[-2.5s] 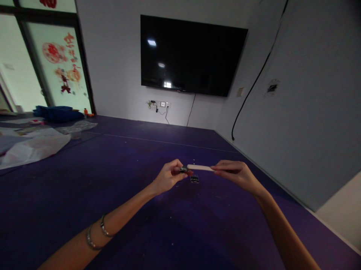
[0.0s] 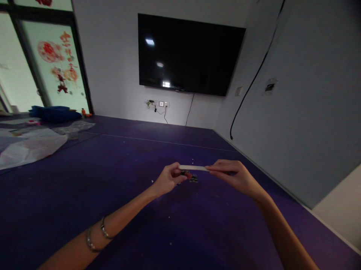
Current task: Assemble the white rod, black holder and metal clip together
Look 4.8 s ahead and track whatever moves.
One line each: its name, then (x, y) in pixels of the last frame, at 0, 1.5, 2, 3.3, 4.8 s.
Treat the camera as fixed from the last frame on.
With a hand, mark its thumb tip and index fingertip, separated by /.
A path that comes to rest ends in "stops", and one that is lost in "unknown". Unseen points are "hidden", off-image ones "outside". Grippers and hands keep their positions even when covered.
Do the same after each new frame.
white toothbrush-like rod: (200, 168) (202, 167) (203, 169) (208, 171) (202, 169)

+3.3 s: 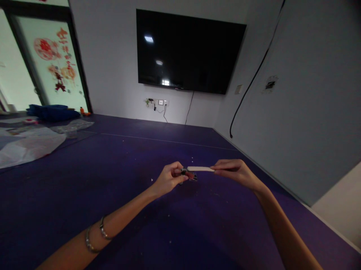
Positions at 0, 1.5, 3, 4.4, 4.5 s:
white toothbrush-like rod: (208, 170) (202, 167) (191, 178) (190, 185) (191, 184)
black and silver razor handle: (182, 173) (183, 174) (177, 166) (179, 169) (179, 170)
left hand: (190, 178)/(184, 175) (190, 180)/(184, 176) (179, 166)/(180, 169) (182, 171)/(182, 170) (182, 172)/(183, 171)
right hand: (216, 173)/(209, 169) (214, 171)/(206, 168) (192, 182)/(190, 172) (189, 186)/(189, 174) (189, 185)/(189, 174)

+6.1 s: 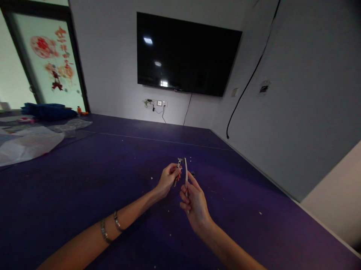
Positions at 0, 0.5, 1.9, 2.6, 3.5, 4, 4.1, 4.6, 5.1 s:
white toothbrush-like rod: (187, 181) (189, 177) (192, 180) (207, 155) (197, 165) (194, 167) stops
left hand: (182, 169)/(181, 168) (182, 169)/(182, 168) (181, 165)/(183, 167) (175, 161)/(179, 164) (180, 166)/(179, 176) (184, 169)/(182, 180) (184, 170)/(181, 181) stops
right hand: (186, 182)/(186, 171) (186, 180)/(187, 170) (190, 184)/(190, 172) (209, 154)/(200, 158) (199, 163)/(200, 177) (198, 165)/(198, 179) stops

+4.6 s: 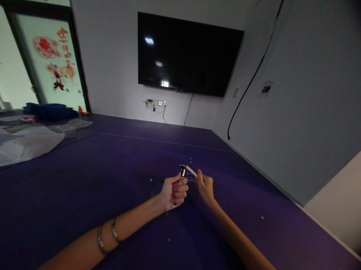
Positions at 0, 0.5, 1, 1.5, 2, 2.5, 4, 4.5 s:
white toothbrush-like rod: (195, 174) (196, 172) (194, 173) (194, 174) (197, 166) (185, 180) (186, 184) (183, 189)
black and silver razor handle: (182, 177) (182, 176) (182, 176) (181, 173) (179, 169) stops
left hand: (183, 174)/(179, 185) (183, 173)/(178, 185) (183, 172)/(179, 184) (182, 171)/(180, 183) (180, 168)/(178, 178) stops
right hand: (199, 170)/(198, 184) (199, 170)/(197, 184) (198, 170)/(196, 184) (198, 170)/(196, 184) (201, 167)/(197, 179) (184, 175)/(181, 181) (184, 184)/(182, 193) (184, 184)/(182, 195)

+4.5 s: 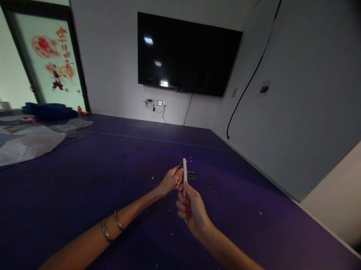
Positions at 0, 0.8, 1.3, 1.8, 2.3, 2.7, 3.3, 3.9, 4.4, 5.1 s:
white toothbrush-like rod: (185, 184) (187, 185) (198, 176) (193, 161) (191, 165) (189, 166) (185, 166) (187, 166) stops
black and silver razor handle: (180, 167) (180, 164) (178, 163) (177, 170) (179, 172) stops
left hand: (185, 169)/(181, 175) (183, 167)/(180, 174) (182, 165)/(179, 172) (179, 169)/(182, 171) (179, 172)/(181, 173) stops
right hand: (186, 180)/(184, 190) (187, 181)/(185, 189) (196, 176)/(192, 179) (195, 158)/(197, 169) (192, 162)/(199, 173) (190, 163)/(198, 174) (188, 164)/(196, 175) (189, 164)/(197, 175) stops

